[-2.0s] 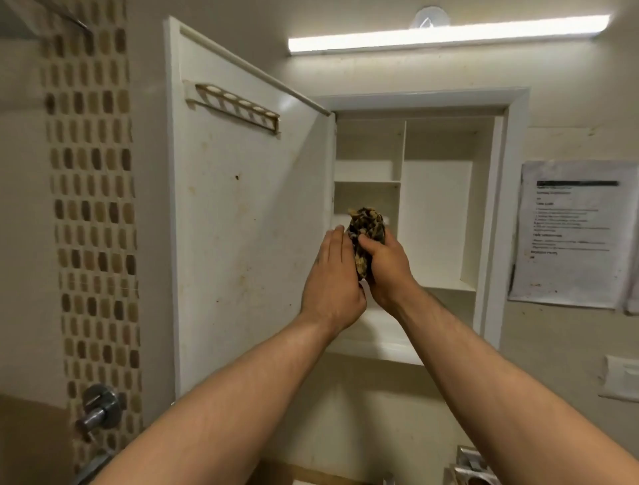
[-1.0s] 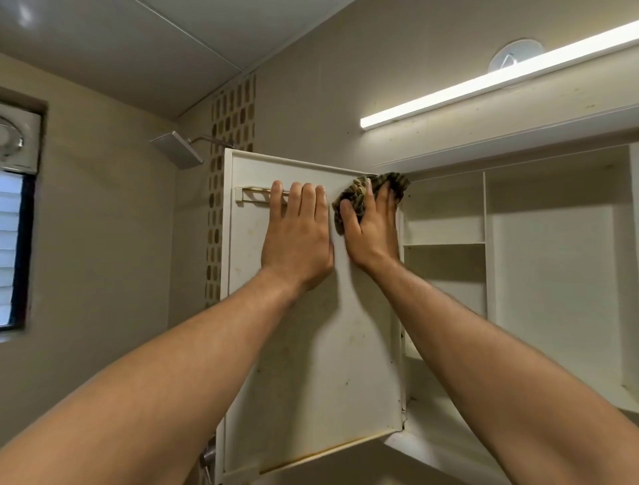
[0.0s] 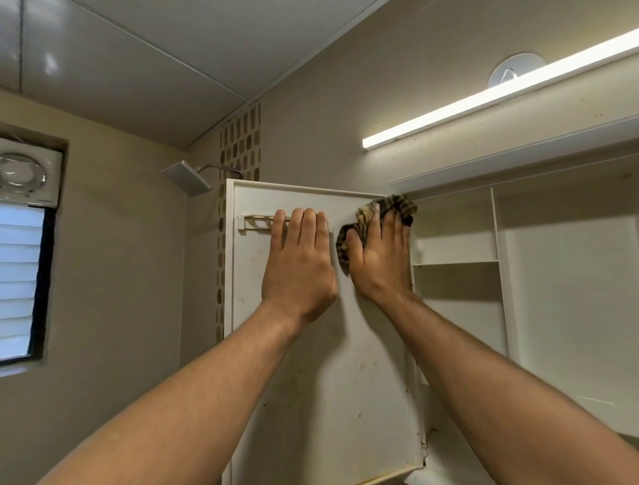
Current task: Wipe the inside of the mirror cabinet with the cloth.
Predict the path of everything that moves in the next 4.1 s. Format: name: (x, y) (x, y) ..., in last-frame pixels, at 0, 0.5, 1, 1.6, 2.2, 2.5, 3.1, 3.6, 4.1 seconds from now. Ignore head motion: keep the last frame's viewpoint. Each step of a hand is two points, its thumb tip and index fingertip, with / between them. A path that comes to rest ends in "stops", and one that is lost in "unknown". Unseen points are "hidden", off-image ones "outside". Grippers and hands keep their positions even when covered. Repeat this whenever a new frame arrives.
dark checked cloth: (374, 218) (362, 206) (235, 197) (245, 238) (302, 243) (360, 256) (376, 282) (382, 274) (393, 325)
white mirrored cabinet door: (324, 338) (322, 337) (325, 343) (334, 344) (331, 339) (329, 333) (327, 331) (324, 328) (323, 319)
left hand: (326, 256)/(318, 212) (321, 250)/(318, 208) (234, 263)/(198, 220) (256, 323)/(222, 272) (273, 322)/(259, 271) (285, 322)/(269, 269) (331, 352)/(322, 297) (345, 364)/(340, 310) (371, 393)/(364, 338)
right hand: (353, 231)/(379, 207) (354, 207)/(365, 201) (228, 200)/(237, 209) (243, 273)/(244, 235) (277, 273)/(299, 237) (348, 283)/(357, 245) (357, 311)/(371, 273) (363, 299)/(382, 267) (369, 361)/(383, 322)

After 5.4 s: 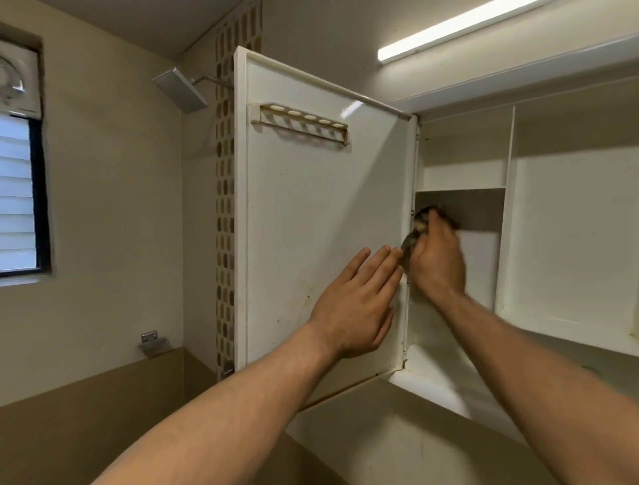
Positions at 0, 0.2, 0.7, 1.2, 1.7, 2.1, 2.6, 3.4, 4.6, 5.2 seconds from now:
dark checked cloth: (422, 225) (437, 204) (425, 237) (387, 235) (390, 324) (326, 380) (313, 383) (320, 251) (251, 338) (288, 356)
left hand: (394, 304)/(396, 262) (396, 299)/(396, 259) (395, 308)/(397, 265) (342, 312)/(355, 271) (333, 390)/(337, 341) (292, 433)/(293, 374) (277, 446)/(282, 384) (259, 384)/(236, 333) (250, 354)/(217, 315) (285, 369)/(264, 321)
right hand: (422, 235)/(431, 210) (429, 232)/(427, 216) (440, 257)/(427, 249) (381, 259)/(379, 235) (386, 357)/(385, 325) (334, 416)/(317, 377) (320, 413)/(305, 381) (320, 272)/(324, 246) (264, 357)/(248, 336) (286, 390)/(279, 367)

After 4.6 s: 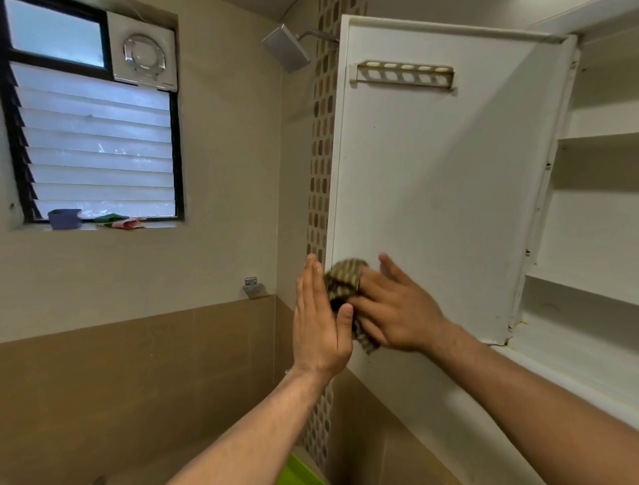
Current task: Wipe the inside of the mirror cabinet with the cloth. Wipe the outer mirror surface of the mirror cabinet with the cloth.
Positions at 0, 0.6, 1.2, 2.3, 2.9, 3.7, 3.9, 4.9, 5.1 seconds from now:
dark checked cloth: (345, 285) (378, 308) (413, 292) (485, 334) (349, 322) (333, 154) (332, 117) (530, 316) (558, 309)
white mirrored cabinet door: (439, 190) (435, 188) (435, 183) (431, 185) (409, 184) (410, 202) (415, 196) outside outside
left hand: (346, 297)/(317, 260) (376, 318)/(359, 270) (400, 343)/(388, 289) (410, 371)/(405, 318) (319, 346)/(320, 298) (306, 307)/(326, 291) (315, 305)/(330, 288) outside/(516, 409) (523, 480)/(574, 415)
right hand: (356, 304)/(342, 283) (374, 339)/(369, 316) (369, 329)/(383, 293) (444, 378)/(477, 332) (333, 343)/(338, 319) (332, 181)/(348, 134) (328, 152)/(345, 99) (496, 397)/(518, 319) (517, 382)/(544, 315)

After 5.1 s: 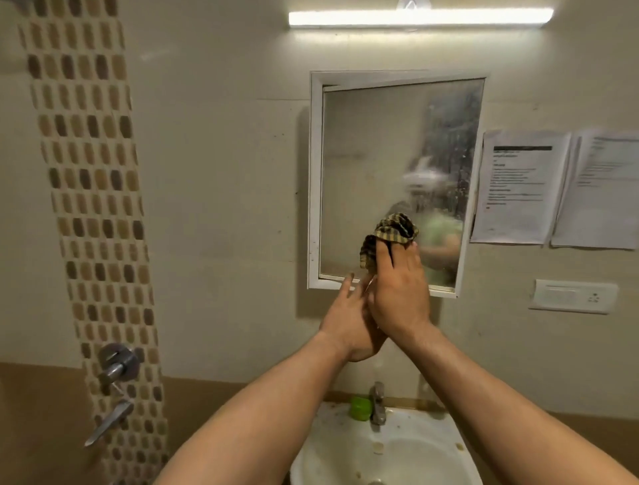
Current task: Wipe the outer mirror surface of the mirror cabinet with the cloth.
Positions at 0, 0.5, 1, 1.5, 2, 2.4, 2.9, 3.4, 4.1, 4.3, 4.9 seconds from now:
dark checked cloth: (387, 235) (341, 203) (325, 118) (324, 67) (356, 66) (409, 77) (476, 69) (469, 153) (475, 195) (469, 232) (457, 241)
white mirrored cabinet door: (397, 185) (381, 185) stops
left hand: (389, 323)/(393, 284) (334, 257)/(331, 229) (320, 176)/(313, 146) (314, 109)/(310, 75) (351, 94)/(344, 62) (359, 96)/(350, 61) (384, 105)/(376, 69) (413, 188)/(415, 152) (424, 232)/(430, 199) (424, 233)/(429, 200) (399, 248)/(412, 219)
right hand: (380, 277)/(383, 240) (338, 233)/(339, 205) (317, 141)/(325, 122) (320, 74)/(325, 69) (357, 62)/(360, 70) (412, 50)/(422, 62) (486, 49)/(492, 62) (497, 120)/(498, 141) (472, 192)/(481, 200) (471, 222)/(470, 232) (486, 219)/(483, 231)

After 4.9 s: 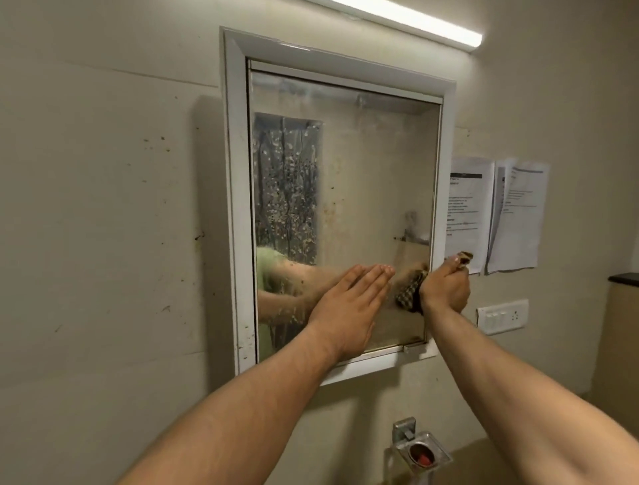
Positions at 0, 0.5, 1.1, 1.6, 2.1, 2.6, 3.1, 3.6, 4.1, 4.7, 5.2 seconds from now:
dark checked cloth: (423, 285) (422, 309) (296, 20) (238, 177) (228, 273) (245, 130) (282, 128) (361, 136) (275, 154) (403, 105) (310, 141)
left hand: (377, 313)/(388, 269) (345, 316)/(351, 266) (269, 202)/(244, 147) (235, 235)/(222, 179) (227, 190)/(211, 144) (220, 152)/(191, 108) (267, 167)/(239, 117) (272, 149)/(246, 95) (271, 149)/(242, 96) (269, 152)/(248, 98) (269, 150)/(248, 97)
right hand: (460, 259)/(448, 270) (410, 313)/(435, 322) (290, 22)/outside (232, 216)/(228, 179) (225, 263)/(212, 224) (223, 184)/(233, 140) (272, 170)/(280, 130) (341, 147)/(366, 128) (252, 175)/(267, 179) (400, 98)/(432, 83) (285, 184)/(272, 144)

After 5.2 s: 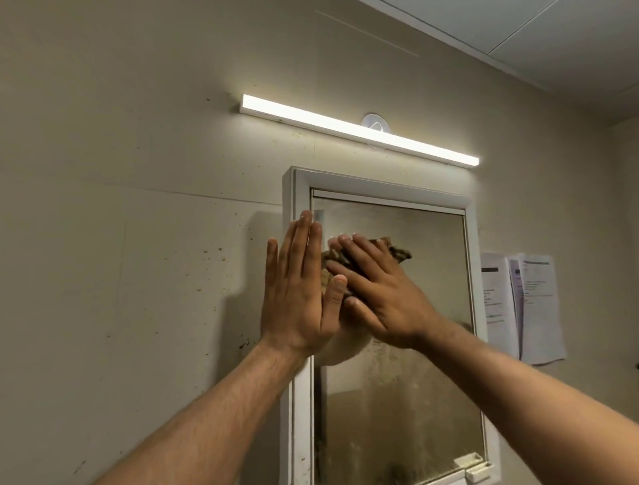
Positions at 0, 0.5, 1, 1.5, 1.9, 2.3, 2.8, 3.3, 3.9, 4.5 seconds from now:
dark checked cloth: (367, 255) (352, 247) (350, 217) (359, 215) (361, 232) (390, 235) (412, 222) (456, 239) (378, 291) (457, 297)
left hand: (340, 269)/(316, 222) (343, 269)/(318, 222) (343, 269)/(318, 223) (344, 271)/(318, 222) (351, 278)/(332, 227) (358, 280)/(340, 226) (366, 286)/(349, 234) (361, 282)/(338, 230) (348, 281)/(320, 227) (360, 341)/(336, 283)
right hand: (345, 295)/(330, 257) (352, 263)/(348, 230) (355, 228)/(356, 200) (359, 229)/(372, 192) (358, 250)/(366, 214) (333, 248)/(333, 207) (394, 227)/(404, 212) (446, 247)/(450, 235) (308, 313)/(305, 265) (444, 301)/(456, 300)

